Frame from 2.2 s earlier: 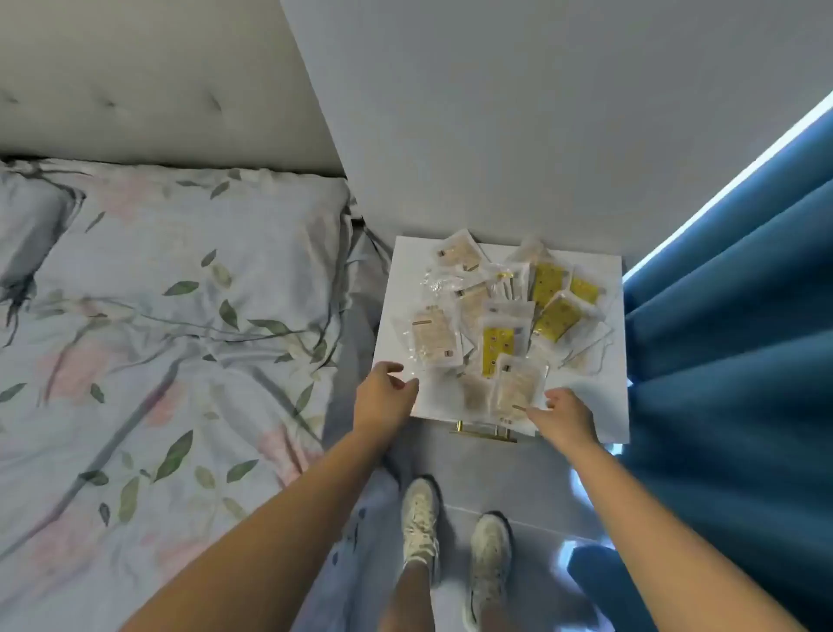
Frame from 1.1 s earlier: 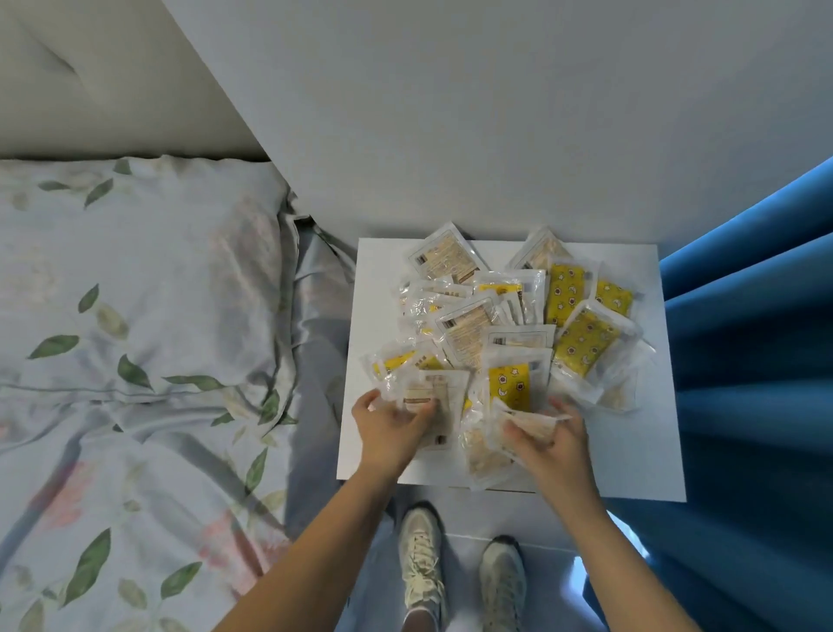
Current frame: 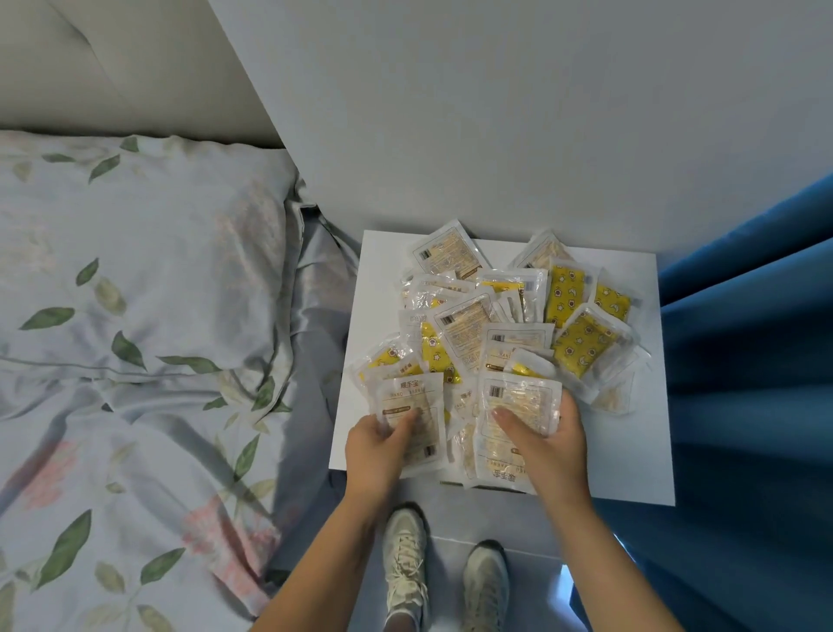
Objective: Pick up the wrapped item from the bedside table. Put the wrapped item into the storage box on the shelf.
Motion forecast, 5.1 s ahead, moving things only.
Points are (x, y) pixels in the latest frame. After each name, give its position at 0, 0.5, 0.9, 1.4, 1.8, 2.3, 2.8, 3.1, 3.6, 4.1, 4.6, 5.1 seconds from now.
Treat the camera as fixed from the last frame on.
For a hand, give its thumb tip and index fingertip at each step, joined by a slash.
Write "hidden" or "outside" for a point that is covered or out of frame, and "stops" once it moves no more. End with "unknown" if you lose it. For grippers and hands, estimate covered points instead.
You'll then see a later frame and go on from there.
bunch of beige and yellow wrapped packets: (410, 417) (257, 560) hidden hidden hidden hidden hidden hidden hidden hidden hidden hidden
bunch of beige wrapped packets: (517, 427) (484, 519) hidden hidden hidden hidden hidden hidden hidden hidden hidden hidden
left hand: (415, 409)/(413, 421) (275, 539)/(292, 511) unknown
right hand: (495, 414)/(525, 378) (442, 495)/(464, 461) unknown

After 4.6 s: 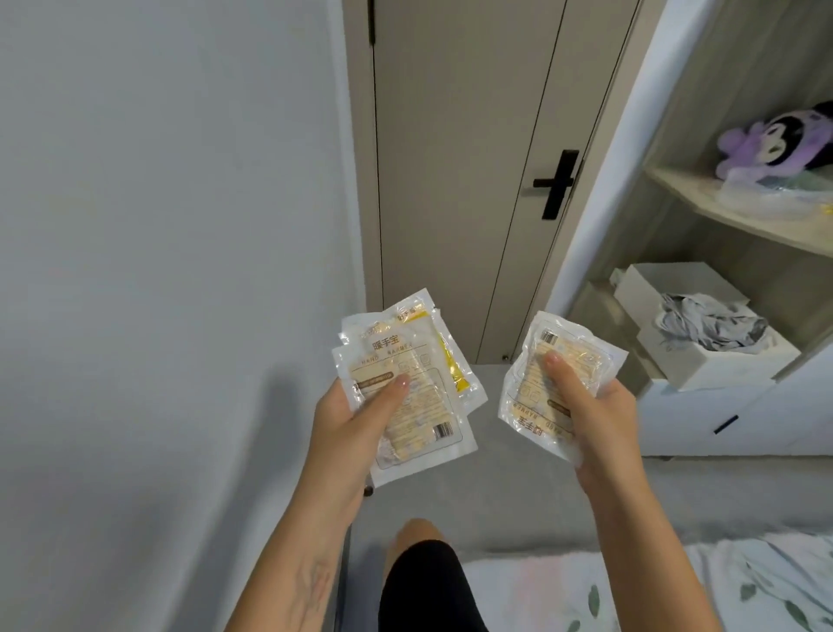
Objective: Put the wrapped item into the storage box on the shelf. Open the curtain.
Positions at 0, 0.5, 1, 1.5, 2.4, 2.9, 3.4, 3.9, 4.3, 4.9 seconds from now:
bunch of beige and yellow wrapped packets: (407, 391) (524, 162) (653, 110) (711, 121) (788, 112) (826, 112) (776, 160) (765, 176) (777, 144) hidden
bunch of beige wrapped packets: (558, 386) (593, 187) (712, 165) (785, 147) (786, 158) (787, 164) hidden hidden hidden hidden
left hand: (405, 374)/(399, 349) (522, 170)/(524, 161) (651, 133)/(654, 132) (702, 140)/(702, 139) (773, 138)/(773, 133) (813, 135)/(769, 137) (790, 190)/(737, 159) (786, 192)/(736, 160) outside (823, 373)/outside
right hand: (545, 350)/(540, 349) (591, 167)/(590, 171) (715, 143)/(711, 152) (784, 137)/(784, 143) (795, 119)/(772, 127) (814, 132)/(810, 143) (753, 180)/(770, 184) (753, 186)/(756, 197) outside (777, 407)/outside

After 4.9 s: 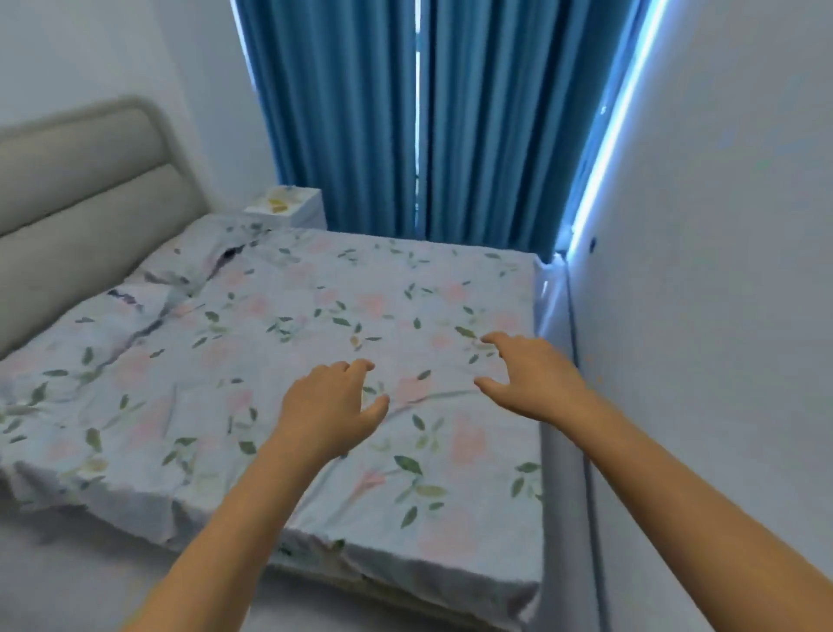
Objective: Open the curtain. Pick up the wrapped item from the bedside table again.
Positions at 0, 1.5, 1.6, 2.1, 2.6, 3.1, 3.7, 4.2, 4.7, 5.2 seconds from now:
left hand: (384, 385)/(370, 350) (572, 180)/(570, 179) (569, 166)/(566, 166) (540, 132)/(537, 135) (478, 116)/(474, 120) (409, 119)/(402, 123) (335, 138)/(330, 144) (299, 159)/(294, 164) (300, 184)/(296, 192) (294, 180)/(295, 183)
right hand: (463, 376)/(472, 331) (618, 180)/(618, 179) (615, 164)/(615, 163) (573, 130)/(572, 131) (493, 109)/(488, 109) (418, 113)/(414, 115) (344, 134)/(340, 137) (305, 160)/(303, 163) (295, 193)/(297, 192) (295, 178)/(294, 181)

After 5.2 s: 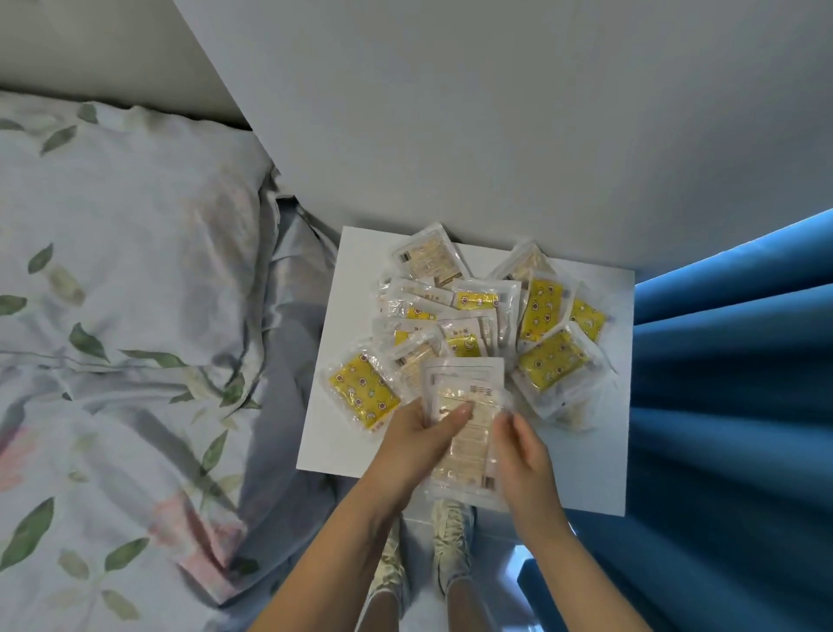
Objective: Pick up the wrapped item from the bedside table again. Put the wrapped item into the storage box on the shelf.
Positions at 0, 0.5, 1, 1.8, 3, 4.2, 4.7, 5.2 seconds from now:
stack of beige wrapped packets: (465, 433) (353, 449) (390, 445) (420, 429) hidden hidden hidden hidden
stack of beige wrapped packets: hidden (447, 441) (549, 412) (545, 360) hidden hidden hidden hidden
left hand: (469, 407)/(475, 405) (343, 424)/(361, 436) (384, 419)/(399, 425) (425, 408)/(436, 400) unknown
right hand: (488, 412)/(474, 407) (426, 463)/(466, 417) (551, 406)/(550, 408) (533, 356)/(547, 356) unknown

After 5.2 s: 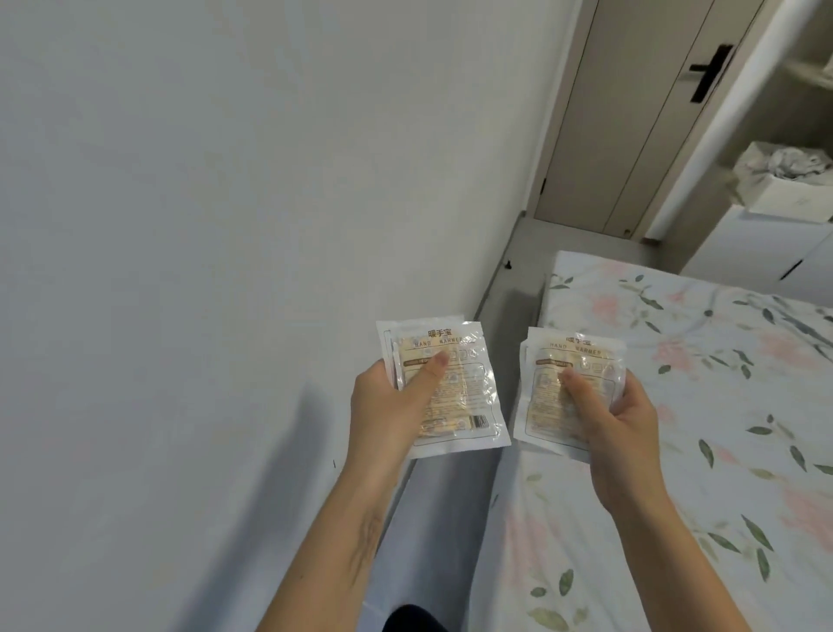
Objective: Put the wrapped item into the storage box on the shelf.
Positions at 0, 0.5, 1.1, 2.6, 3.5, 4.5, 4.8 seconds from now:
stack of beige wrapped packets: (444, 387) (473, 271) (548, 139) (638, 34) (812, 10) outside outside
stack of beige wrapped packets: (569, 391) (557, 266) (605, 128) (670, 26) outside outside outside
left hand: (447, 349)/(444, 352) (479, 253)/(477, 260) (548, 137)/(544, 142) (637, 41)/(637, 44) (815, 23)/(815, 27) outside outside
right hand: (568, 368)/(573, 356) (568, 269)/(574, 264) (604, 152)/(608, 153) (671, 46)/(673, 48) outside outside outside

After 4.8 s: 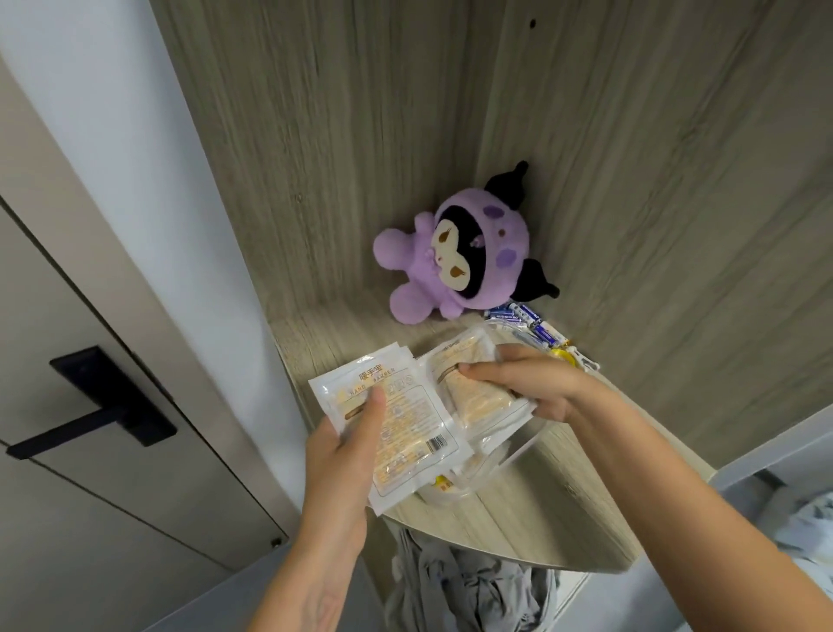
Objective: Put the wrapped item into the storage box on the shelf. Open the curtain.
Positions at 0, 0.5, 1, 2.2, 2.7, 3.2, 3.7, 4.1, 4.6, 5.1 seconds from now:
stack of beige wrapped packets: (393, 426) (387, 424) (498, 367) (474, 413) (477, 412) (483, 404) (474, 407) hidden hidden hidden
stack of beige wrapped packets: (476, 388) (476, 409) (421, 457) (421, 457) (421, 457) (421, 457) (421, 457) hidden hidden hidden
left hand: (383, 387)/(392, 382) (379, 386)/(386, 382) (469, 372)/(457, 377) (440, 440)/(436, 453) (435, 435)/(421, 460) (456, 434)/(445, 426) (675, 540)/(707, 499) unknown
right hand: (454, 371)/(461, 372) (486, 385)/(494, 367) (487, 352)/(492, 356) (463, 398)/(494, 387) (467, 394)/(492, 395) (475, 384)/(482, 348) outside unknown

